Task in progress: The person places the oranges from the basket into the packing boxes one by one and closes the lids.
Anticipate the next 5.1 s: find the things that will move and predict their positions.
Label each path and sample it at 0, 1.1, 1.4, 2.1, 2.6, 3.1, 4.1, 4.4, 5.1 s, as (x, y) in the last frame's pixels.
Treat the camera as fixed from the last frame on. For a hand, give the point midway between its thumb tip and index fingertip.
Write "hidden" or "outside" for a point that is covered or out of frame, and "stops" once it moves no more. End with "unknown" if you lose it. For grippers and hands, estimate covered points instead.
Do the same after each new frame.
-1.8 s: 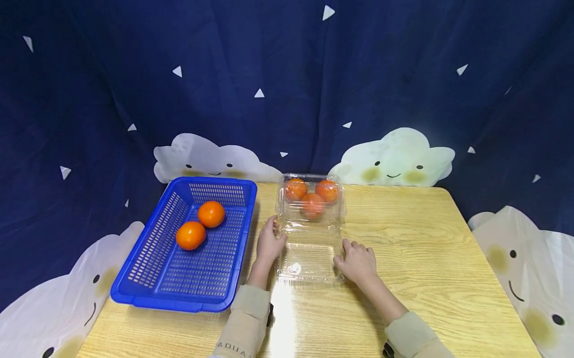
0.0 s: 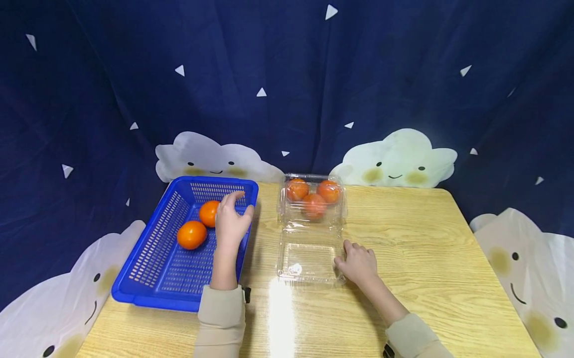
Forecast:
orange: (191, 235) (191, 235) (191, 235) (194, 235) (193, 235) (194, 235) (190, 221) (195, 209) (230, 196)
left hand: (250, 199) (207, 205) (200, 208) (201, 221) (202, 226) (202, 226) (200, 212) (203, 203) (238, 192)

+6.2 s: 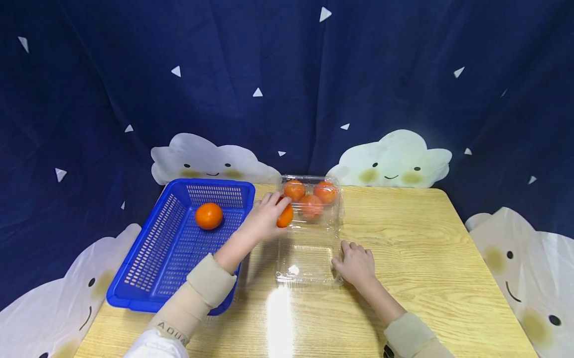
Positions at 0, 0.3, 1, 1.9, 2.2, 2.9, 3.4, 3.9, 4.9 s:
orange: (281, 214) (291, 224) (312, 239) (323, 251) (324, 254) (323, 255) (323, 256) (323, 255) (318, 252)
left hand: (291, 214) (302, 224) (320, 241) (331, 255) (332, 257) (332, 258) (332, 258) (333, 256) (320, 214)

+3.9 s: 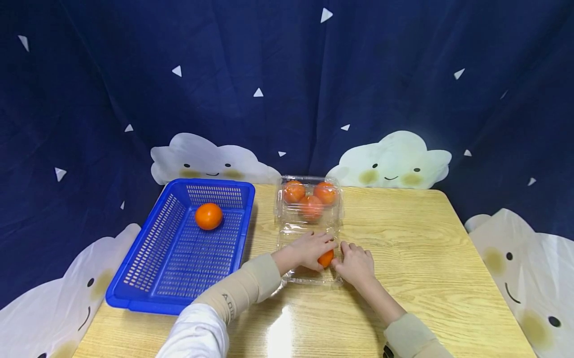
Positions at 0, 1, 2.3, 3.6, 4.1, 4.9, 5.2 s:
orange: (209, 217) (209, 217) (209, 217) (212, 214) (213, 214) (213, 213) (215, 206)
left hand: (333, 257) (320, 215) (244, 190) (221, 209) (219, 211) (220, 210) (222, 203)

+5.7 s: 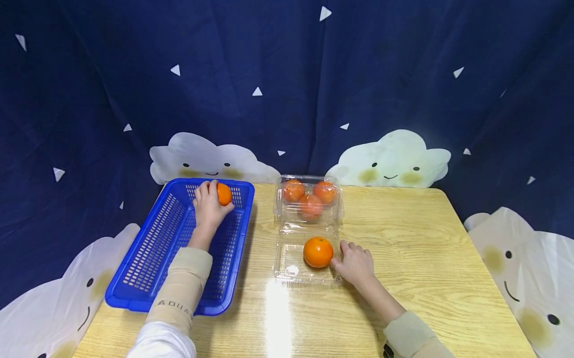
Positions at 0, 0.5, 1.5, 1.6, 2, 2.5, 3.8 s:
orange: (221, 195) (235, 188) (274, 205) (278, 210) (288, 227) (293, 248) (295, 263)
left hand: (227, 192) (242, 186) (281, 206) (285, 210) (295, 228) (301, 248) (304, 263)

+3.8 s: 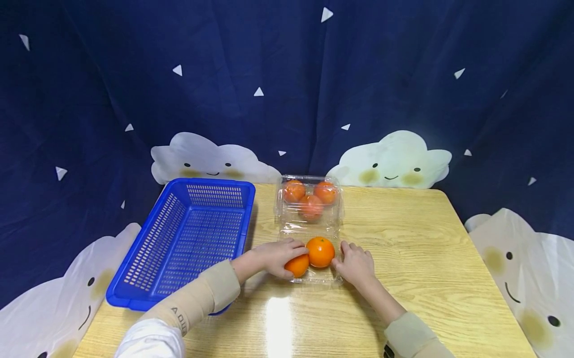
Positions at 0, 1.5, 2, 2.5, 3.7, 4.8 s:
left hand: (304, 263) (305, 261) (305, 242) (288, 195) (286, 188) (288, 193)

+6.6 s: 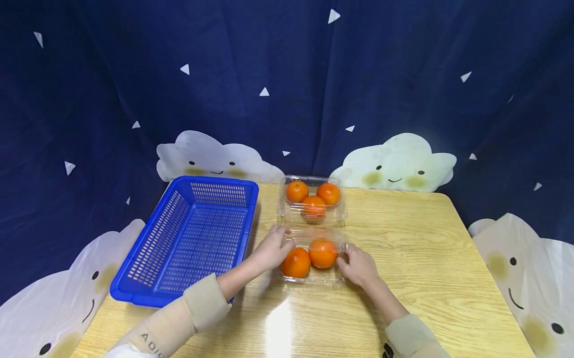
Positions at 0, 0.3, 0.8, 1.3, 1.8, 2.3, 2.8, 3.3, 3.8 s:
left hand: (296, 237) (297, 241) (295, 251) (294, 261) (289, 263) (280, 264) (284, 277) stops
right hand: (342, 256) (345, 252) (348, 256) (345, 267) (345, 269) (344, 270) (340, 282) stops

